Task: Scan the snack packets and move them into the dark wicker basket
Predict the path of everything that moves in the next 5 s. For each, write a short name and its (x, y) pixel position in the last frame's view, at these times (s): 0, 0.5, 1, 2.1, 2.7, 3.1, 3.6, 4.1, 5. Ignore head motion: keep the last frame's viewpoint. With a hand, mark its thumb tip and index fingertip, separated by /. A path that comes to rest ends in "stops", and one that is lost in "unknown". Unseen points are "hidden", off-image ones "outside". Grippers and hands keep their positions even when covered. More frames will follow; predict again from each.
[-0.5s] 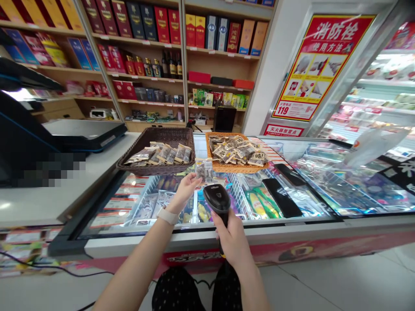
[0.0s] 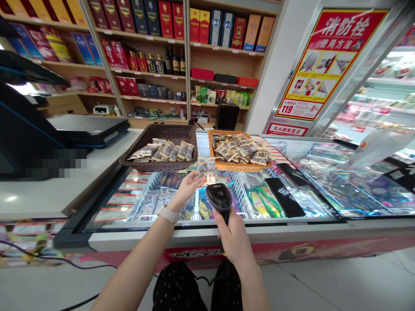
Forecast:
black barcode scanner: (220, 200) (221, 200) (221, 200) (203, 190) (234, 190) (261, 197) (254, 197) (228, 199) (216, 205)
small snack packet: (207, 169) (206, 169) (206, 170) (149, 140) hidden hidden hidden hidden hidden
small snack packet: hidden hidden hidden hidden hidden (222, 144) (220, 140) (202, 173) (200, 175)
left hand: (208, 178)/(201, 177) (208, 178)/(200, 176) (207, 179)/(200, 177) (159, 134)/(147, 134) (189, 138)/(187, 138) (232, 161)/(229, 148) (220, 139)/(215, 140) (204, 164)/(203, 165) (198, 167)/(199, 168)
right hand: (215, 209)/(213, 207) (217, 208)/(214, 205) (217, 208)/(213, 206) (200, 204)/(196, 204) (232, 201)/(225, 202) (258, 205)/(249, 201) (252, 205)/(243, 201) (225, 210)/(220, 210) (212, 214)/(210, 215)

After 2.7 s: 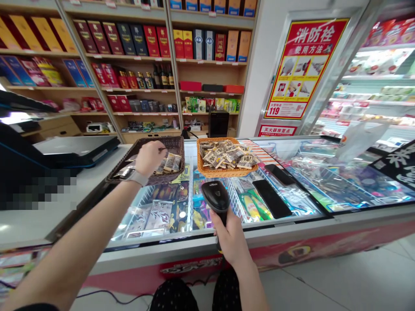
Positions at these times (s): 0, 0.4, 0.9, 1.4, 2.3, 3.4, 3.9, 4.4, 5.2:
black barcode scanner: (216, 199) (243, 202) (237, 203) (212, 208) (202, 215) (200, 203) (211, 198) (246, 204) (211, 206)
small snack packet: hidden (210, 153) (204, 150) (189, 184) (188, 185) (146, 151) hidden hidden hidden
small snack packet: hidden hidden hidden hidden hidden hidden hidden (232, 155) (193, 171)
left hand: (173, 151)/(172, 151) (220, 168)/(217, 155) (204, 149)/(199, 150) (189, 175)/(190, 176) (185, 178)/(187, 179) (150, 141)/(141, 148) (182, 144)/(180, 144) (234, 163)/(230, 153) (199, 177)/(187, 171)
right hand: (213, 210)/(209, 211) (239, 211)/(234, 208) (234, 212)/(228, 208) (208, 220)/(205, 220) (197, 225)/(197, 226) (195, 214)/(194, 217) (206, 210)/(203, 212) (242, 212)/(236, 210) (206, 218)/(202, 218)

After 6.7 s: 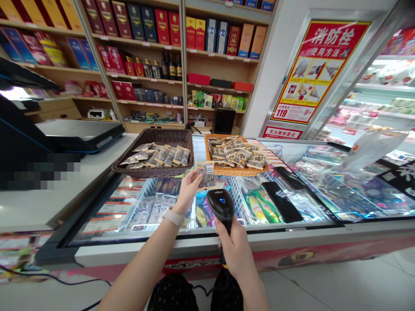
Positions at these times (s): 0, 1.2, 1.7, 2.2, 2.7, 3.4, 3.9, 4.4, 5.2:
black barcode scanner: (221, 206) (213, 196) (238, 193) (259, 197) (238, 195) (220, 200) (223, 208) (212, 213) (212, 214)
small snack packet: (206, 174) (154, 146) hidden hidden hidden hidden hidden hidden hidden
small snack packet: hidden hidden hidden (237, 153) (215, 156) (204, 175) (203, 181) (197, 183) (196, 181)
left hand: (206, 173)/(204, 171) (163, 144)/(158, 139) (212, 146)/(213, 143) (244, 163)/(238, 157) (215, 159)/(214, 158) (205, 184)/(200, 174) (199, 172)/(196, 173) (197, 170)/(193, 176) (197, 171)/(192, 176)
right hand: (218, 216)/(213, 214) (210, 209)/(205, 213) (237, 203)/(228, 203) (257, 205)/(248, 201) (235, 205)/(227, 203) (216, 210)/(212, 208) (219, 218)/(215, 216) (208, 225)/(206, 224) (208, 225)/(206, 225)

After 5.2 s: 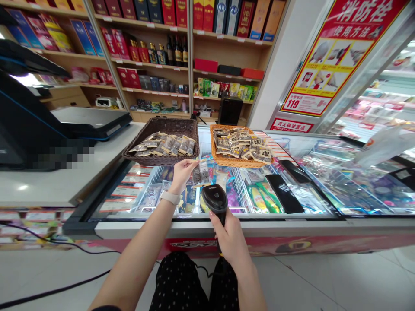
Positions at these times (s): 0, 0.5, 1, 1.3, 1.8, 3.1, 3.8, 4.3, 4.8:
black barcode scanner: (215, 201) (220, 191) (232, 184) (254, 190) (253, 189) (229, 194) (219, 199) (222, 197) (227, 183)
small snack packet: (201, 170) (168, 123) hidden hidden hidden hidden hidden hidden hidden
small snack packet: hidden hidden hidden (233, 147) (236, 145) (211, 169) (205, 171) (203, 159) (173, 130)
left hand: (202, 160)/(197, 166) (163, 111)/(158, 120) (193, 127)/(190, 127) (239, 152)/(231, 147) (239, 150)/(233, 146) (208, 169)/(205, 168) (206, 163)/(204, 169) (197, 153)/(195, 156) (177, 124)/(170, 126)
right hand: (212, 210)/(209, 210) (217, 200)/(212, 201) (230, 193)/(223, 193) (251, 197)/(243, 194) (250, 197)/(243, 193) (224, 203)/(221, 202) (214, 208)/(211, 206) (218, 204)/(213, 207) (222, 191)/(217, 197)

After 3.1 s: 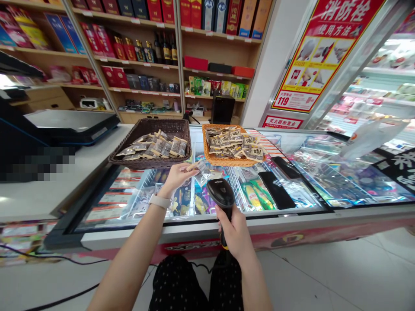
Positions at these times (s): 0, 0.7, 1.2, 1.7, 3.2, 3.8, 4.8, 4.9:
black barcode scanner: (222, 195) (211, 201) (215, 199) (219, 185) (243, 191) (213, 196) (212, 195) (209, 193)
small snack packet: (203, 170) (198, 173) (195, 161) (163, 131) hidden hidden hidden hidden
small snack packet: hidden hidden hidden hidden (221, 148) (201, 163) (199, 163) (199, 160)
left hand: (200, 171)/(197, 170) (198, 165)/(197, 170) (188, 155)/(187, 158) (166, 126)/(159, 128) (217, 148)/(217, 148) (201, 167)/(196, 168) (200, 167)/(196, 167) (198, 165)/(195, 164)
right hand: (217, 206)/(214, 204) (207, 211)/(204, 209) (211, 207)/(206, 209) (214, 193)/(210, 200) (240, 199)/(233, 202) (208, 206)/(205, 204) (207, 203)/(205, 202) (204, 204)/(201, 202)

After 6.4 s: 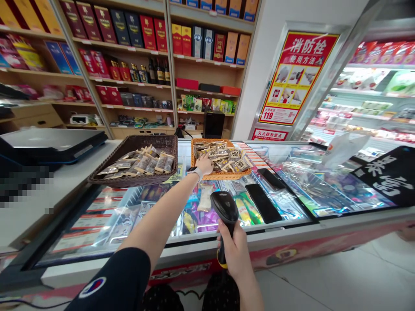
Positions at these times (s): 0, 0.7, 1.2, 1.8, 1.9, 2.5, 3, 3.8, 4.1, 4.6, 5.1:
black barcode scanner: (225, 209) (210, 210) (197, 216) (209, 214) (209, 214) (204, 216) (201, 220) (201, 219) (201, 218) (202, 210) (203, 208)
small snack packet: (207, 158) (193, 163) (187, 182) (190, 175) (191, 174) (183, 181) (186, 186) (187, 187) (185, 186) (150, 139) hidden
left hand: (214, 166)/(216, 167) (187, 155)/(186, 149) (180, 176)/(177, 178) (187, 182)/(181, 181) (189, 181)/(185, 183) (189, 180)/(186, 182) (188, 180)/(183, 187) (186, 178)/(181, 190) (185, 178)/(180, 189) (146, 134)/(146, 143) (164, 146)/(160, 142)
right hand: (220, 219)/(216, 221) (204, 221)/(200, 223) (191, 228)/(190, 224) (202, 226)/(200, 225) (203, 226)/(201, 227) (198, 227)/(197, 224) (196, 230)/(196, 231) (195, 230)/(194, 231) (196, 229)/(194, 228) (197, 220)/(194, 221) (199, 218)/(195, 218)

